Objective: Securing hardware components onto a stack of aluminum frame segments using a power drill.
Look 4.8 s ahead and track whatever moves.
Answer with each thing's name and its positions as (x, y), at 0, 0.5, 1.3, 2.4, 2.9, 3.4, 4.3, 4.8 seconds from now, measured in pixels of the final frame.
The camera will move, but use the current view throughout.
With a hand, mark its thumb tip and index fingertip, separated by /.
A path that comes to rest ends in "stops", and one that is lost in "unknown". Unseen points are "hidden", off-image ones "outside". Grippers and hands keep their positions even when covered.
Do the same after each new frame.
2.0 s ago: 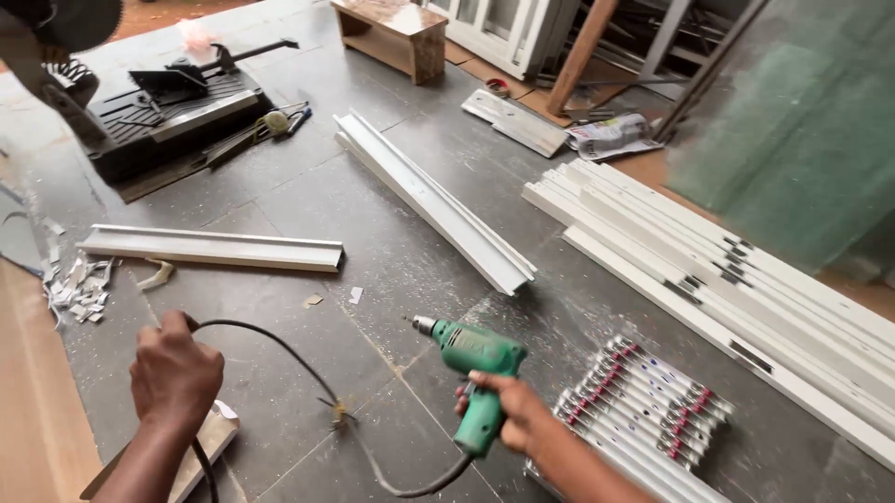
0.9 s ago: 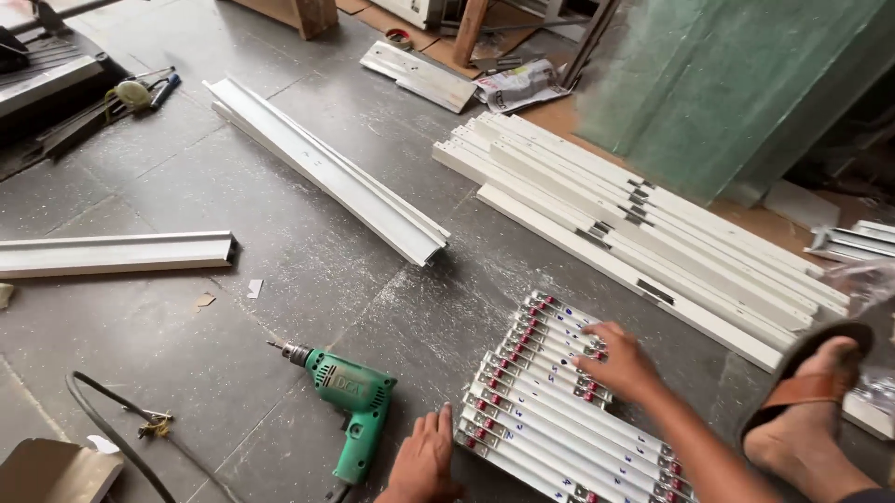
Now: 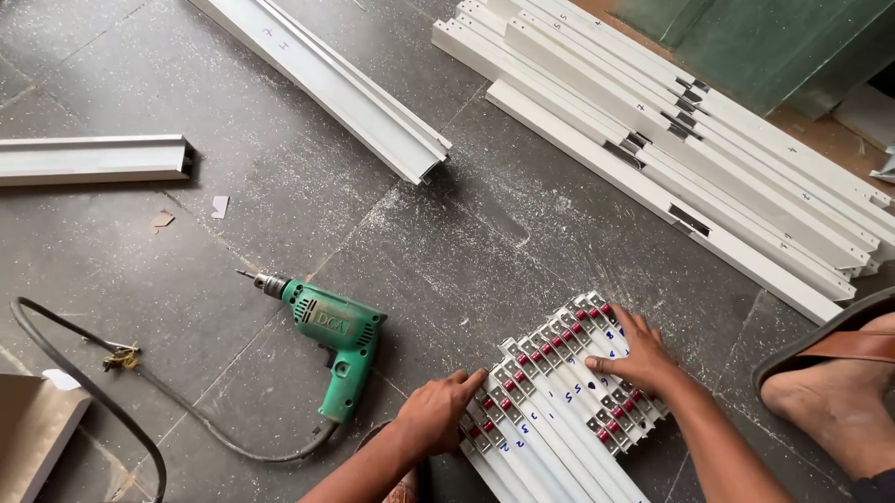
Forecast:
stack of short aluminum segments with red rollers: (559, 416) (546, 421) (551, 441) (591, 391) stops
left hand: (451, 434)/(480, 370) (510, 365)/(499, 334) (520, 398)/(514, 361) unknown
right hand: (586, 369)/(615, 305) (583, 391)/(620, 330) (591, 426)/(632, 354) outside outside outside/(491, 464) outside (605, 465)/(592, 456)

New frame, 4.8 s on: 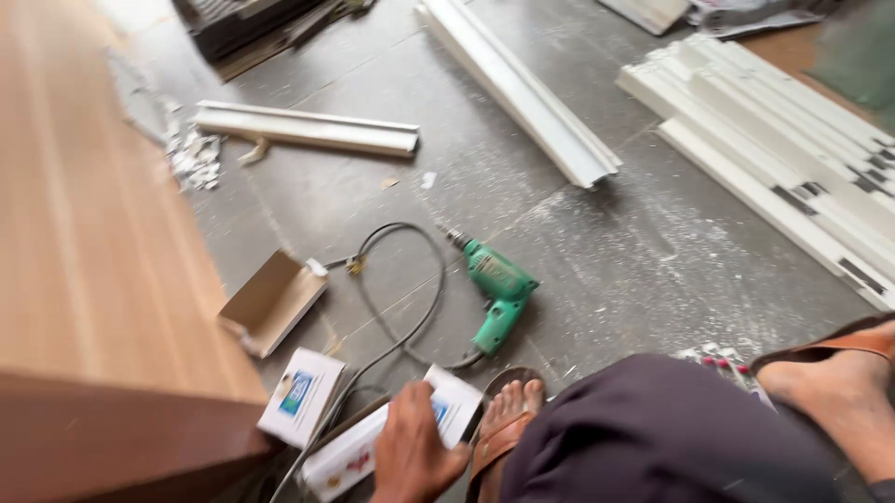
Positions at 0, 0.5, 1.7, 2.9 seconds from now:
small white and blue screw box: (450, 405) (606, 251) (598, 240) (581, 226)
left hand: (457, 436)/(432, 379) (593, 253)/(602, 225) (566, 226)/(564, 168) (508, 237)/(472, 246)
right hand: (688, 480)/(676, 463) (607, 292)/(617, 271) (590, 249)/(586, 247) (571, 286)/(579, 275)

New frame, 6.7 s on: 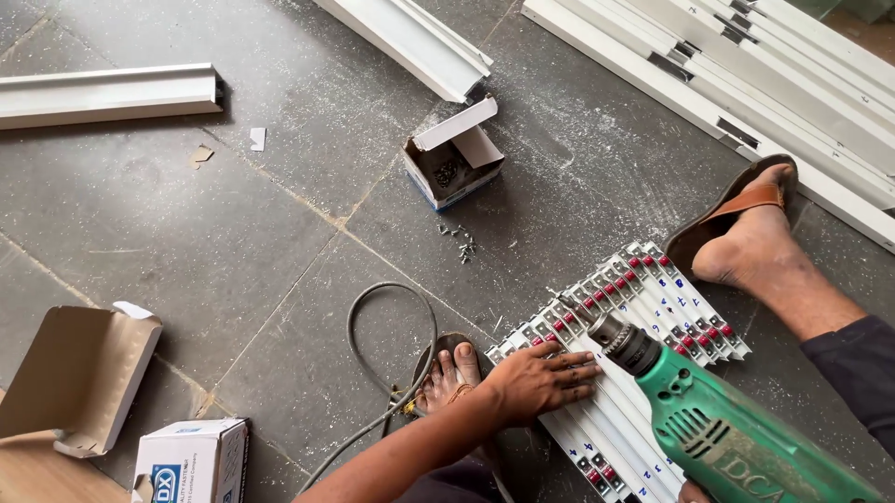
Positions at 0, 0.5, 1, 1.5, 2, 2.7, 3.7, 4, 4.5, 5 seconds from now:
green corded power drill: hidden hidden hidden (717, 458) (703, 483) (607, 447) (589, 423) (558, 409) (554, 413) (558, 426)
left hand: (556, 402)/(596, 388) (535, 421)/(593, 390) (501, 424)/(512, 386) (467, 382)/(454, 375) (418, 313)/(398, 306) (474, 340)/(462, 337) (472, 338)/(471, 317) (473, 338)/(474, 317) (477, 338)/(477, 327) (474, 341)/(473, 329)

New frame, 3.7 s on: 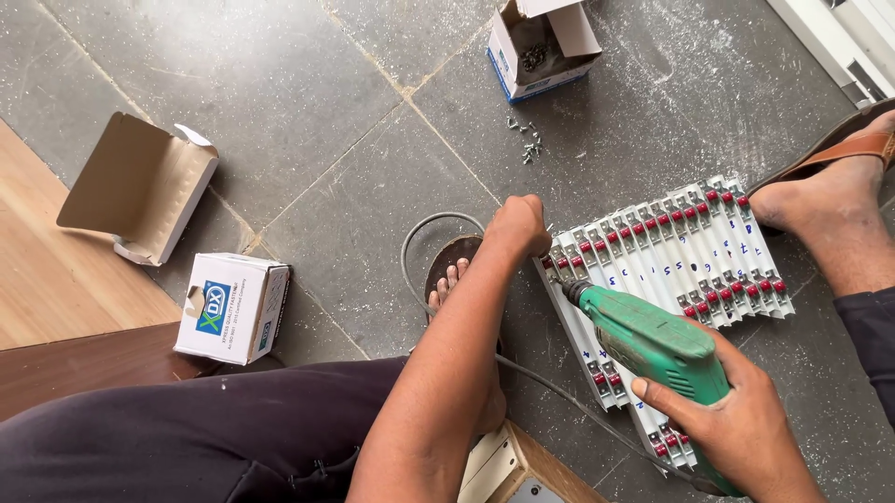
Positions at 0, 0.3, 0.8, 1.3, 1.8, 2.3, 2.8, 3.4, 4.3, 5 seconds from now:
green corded power drill: (654, 347) (639, 324) (645, 324) (647, 337) (644, 345) (640, 343) (662, 340) (622, 325) (647, 343) (738, 353)
left hand: (533, 244)/(535, 223) (533, 244)/(537, 225) (534, 246)/(534, 236) (528, 249)/(528, 237) (536, 247)/(531, 236) (530, 251)/(526, 242) (541, 256)/(529, 243) (541, 252)/(533, 239) (534, 252)/(520, 237) (518, 161)/(520, 158)
right hand: (636, 378)/(676, 329) (611, 358)/(656, 304) (623, 365)/(649, 327) (634, 386)/(661, 328) (637, 404)/(651, 328) (632, 400)/(650, 323) (657, 391)/(673, 336) (624, 387)/(649, 320) (652, 390)/(666, 341) (731, 385)/(728, 372)

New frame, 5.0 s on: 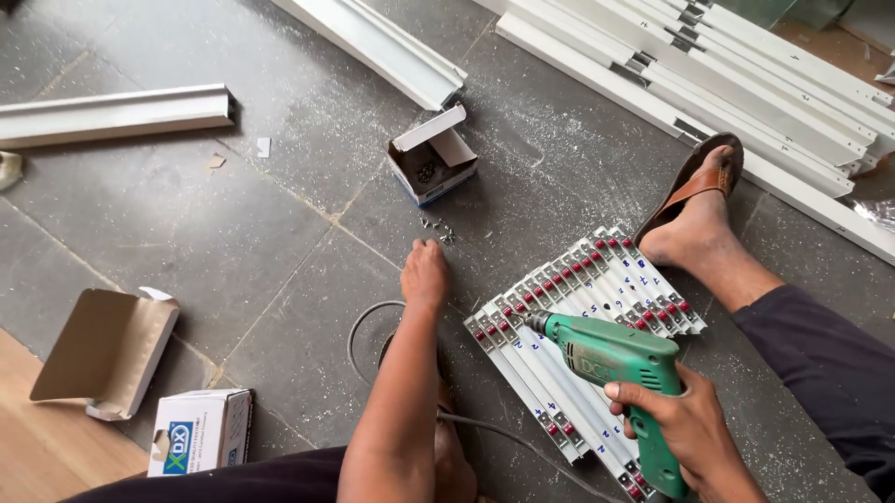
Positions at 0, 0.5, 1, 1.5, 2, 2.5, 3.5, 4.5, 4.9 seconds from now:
green corded power drill: (615, 361) (623, 373) (634, 364) (630, 359) (612, 382) (593, 386) (544, 362) stops
left hand: (433, 256)/(435, 253) (436, 270)/(439, 262) (499, 282)/(507, 289) (476, 297)/(480, 303) (484, 318)/(481, 310) (481, 321)/(478, 312) (485, 320)/(478, 312) (486, 327)/(481, 321) (485, 325)/(480, 320)
right hand: (612, 387)/(620, 380) (616, 399)/(621, 387) (629, 397)/(628, 377) (628, 393)/(628, 374) (607, 418)/(621, 403) (583, 418)/(601, 395) (533, 401)/(568, 364) (536, 408)/(560, 361) (535, 400)/(563, 373)

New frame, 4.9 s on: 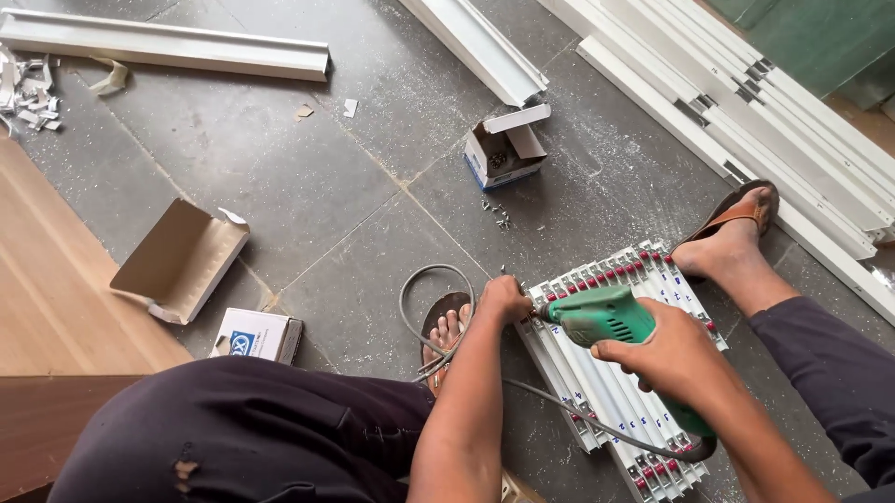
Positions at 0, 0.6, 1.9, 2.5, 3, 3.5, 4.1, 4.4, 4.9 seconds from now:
green corded power drill: (601, 319) (597, 308) (571, 303) (587, 323) (579, 322) (576, 337) (658, 360) (665, 346) (667, 346)
left hand: (522, 303)/(517, 299) (523, 303)/(517, 299) (525, 304)/(515, 303) (521, 302)/(512, 300) (519, 303)/(511, 300) (518, 303)/(512, 300) (495, 268)/(495, 267) (532, 273)/(542, 275) (546, 271)/(553, 282)
right hand: (593, 349)/(617, 336) (584, 335)/(613, 320) (576, 339)/(594, 296) (593, 362)/(610, 315) (586, 361)/(600, 316) (590, 374)/(602, 331) (645, 386)/(658, 377) (654, 374)/(661, 371) (654, 372)/(661, 369)

